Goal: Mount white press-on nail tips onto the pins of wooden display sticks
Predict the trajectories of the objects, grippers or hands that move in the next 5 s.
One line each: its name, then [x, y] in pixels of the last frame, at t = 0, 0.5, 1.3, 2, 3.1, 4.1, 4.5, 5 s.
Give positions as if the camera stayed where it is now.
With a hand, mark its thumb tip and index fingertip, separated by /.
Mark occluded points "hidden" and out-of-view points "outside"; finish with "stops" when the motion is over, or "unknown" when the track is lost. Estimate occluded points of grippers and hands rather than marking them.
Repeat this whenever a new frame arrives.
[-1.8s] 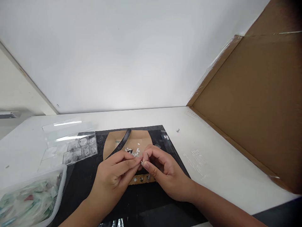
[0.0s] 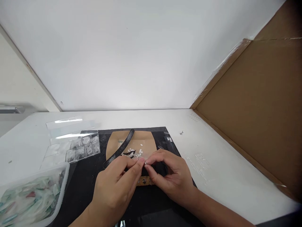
white nail tip on metal pin: [145, 163] [145, 162] [143, 162] [145, 161] [148, 158] [147, 162] [145, 164] [146, 164]
left hand: [137, 167]/[144, 161] [140, 172]/[144, 159] [138, 167]/[144, 163] [142, 164]/[142, 163] [141, 164]/[147, 159] [140, 166]/[147, 162] stops
right hand: [148, 164]/[148, 165] [149, 165]/[147, 168] [147, 163]/[148, 168] [144, 168]/[142, 161] [146, 163]/[146, 160] [151, 163]/[145, 163] [149, 168]/[147, 169] [148, 168]/[149, 171]

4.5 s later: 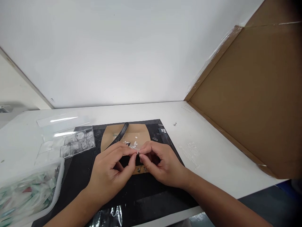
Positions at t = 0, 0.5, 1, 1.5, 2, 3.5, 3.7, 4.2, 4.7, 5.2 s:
white nail tip on metal pin: [138, 153] [138, 154] [139, 154] [138, 157] [138, 157] [139, 154] [139, 153] [138, 153] [137, 159] [139, 160]
left hand: [134, 156]/[139, 153] [134, 157]/[139, 154] [135, 157]/[138, 155] [136, 156]/[136, 157] [135, 157]/[137, 159] [135, 157]/[138, 161] [135, 156]/[139, 156] stops
right hand: [141, 157]/[139, 158] [141, 157]/[142, 160] [141, 158]/[144, 161] [140, 158]/[140, 160] [140, 160]/[140, 161] [143, 155]/[140, 156] [141, 153]/[139, 152] [142, 151]/[138, 150] [139, 159]/[138, 159] [141, 158]/[140, 160]

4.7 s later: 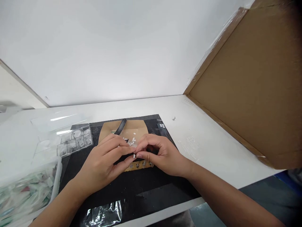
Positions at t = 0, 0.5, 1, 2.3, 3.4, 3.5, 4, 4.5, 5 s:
left hand: [131, 156]/[136, 150] [132, 157]/[136, 151] [131, 155]/[135, 152] [131, 155]/[137, 154] [131, 156]/[139, 156] [132, 157]/[139, 156] [131, 157]/[138, 156] [129, 154]/[136, 153] [130, 155]/[137, 153]
right hand: [136, 155]/[135, 155] [138, 155]/[137, 156] [140, 152]/[136, 155] [140, 157]/[138, 155] [142, 153]/[139, 156] [142, 153]/[139, 156] [141, 153]/[139, 156] stops

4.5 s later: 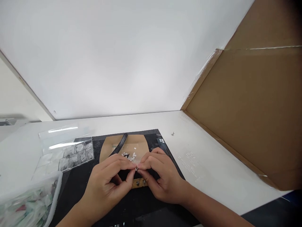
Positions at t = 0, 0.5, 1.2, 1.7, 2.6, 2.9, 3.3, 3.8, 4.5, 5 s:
white nail tip on metal pin: [136, 168] [137, 169] [136, 170] [135, 170] [136, 170] [136, 168] [136, 170] [136, 170] [137, 178] [139, 180]
left hand: [131, 170]/[137, 169] [131, 171]/[138, 169] [131, 171]/[137, 169] [131, 171]/[135, 172] [131, 171]/[136, 170] [131, 170]/[135, 168] [132, 170]/[134, 171] [132, 170]/[134, 172] [132, 179]/[140, 178] [133, 179]/[138, 180]
right hand: [142, 169]/[140, 172] [141, 171]/[141, 172] [140, 172]/[140, 172] [138, 175]/[139, 177] [139, 174]/[140, 177] [138, 173]/[141, 176] [138, 173]/[140, 176] [137, 175]/[140, 177] [140, 173]/[140, 178] [141, 175]/[141, 181]

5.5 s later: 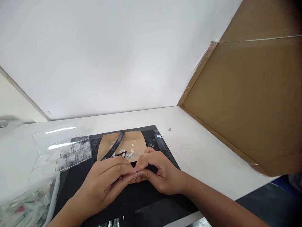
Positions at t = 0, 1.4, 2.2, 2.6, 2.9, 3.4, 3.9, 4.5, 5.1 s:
white nail tip on metal pin: [137, 173] [134, 164] [137, 164] [136, 166] [135, 167] [135, 168] [134, 170] [135, 167] [137, 173]
left hand: [129, 174]/[134, 174] [130, 167]/[135, 164] [131, 168]/[138, 166] [131, 168]/[136, 169] [130, 169]/[135, 170] [131, 170]/[134, 172] [130, 172]/[134, 177] [131, 169]/[136, 171] [134, 175]/[135, 177]
right hand: [136, 171]/[138, 177] [135, 166]/[137, 165] [140, 165]/[141, 165] [139, 168]/[141, 169] [139, 169]/[142, 172] [138, 170]/[142, 172] [138, 172]/[141, 173] [137, 169]/[140, 170] [138, 172]/[139, 173]

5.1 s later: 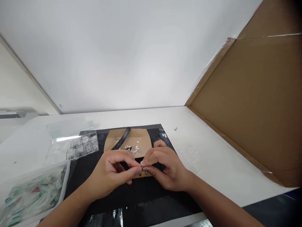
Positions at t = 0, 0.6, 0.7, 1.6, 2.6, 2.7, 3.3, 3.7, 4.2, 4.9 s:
white nail tip on metal pin: [142, 168] [139, 160] [138, 159] [139, 164] [135, 172] [135, 172] [135, 172] [134, 172] [132, 173] [131, 175]
left hand: [139, 169]/[140, 171] [137, 161]/[138, 164] [135, 160]/[137, 163] [136, 164]/[140, 162] [132, 174]/[131, 178] [132, 172]/[131, 175] [133, 176]/[134, 170] [132, 171]/[133, 173] [135, 176]/[135, 169] [124, 155]/[135, 147]
right hand: [143, 167]/[144, 168] [141, 161]/[140, 160] [140, 159]/[139, 158] [139, 170]/[139, 170] [147, 151]/[144, 149] [147, 150]/[145, 149] [149, 146]/[147, 146] [158, 132]/[157, 134] [178, 136]/[164, 129] [173, 131]/[166, 132]

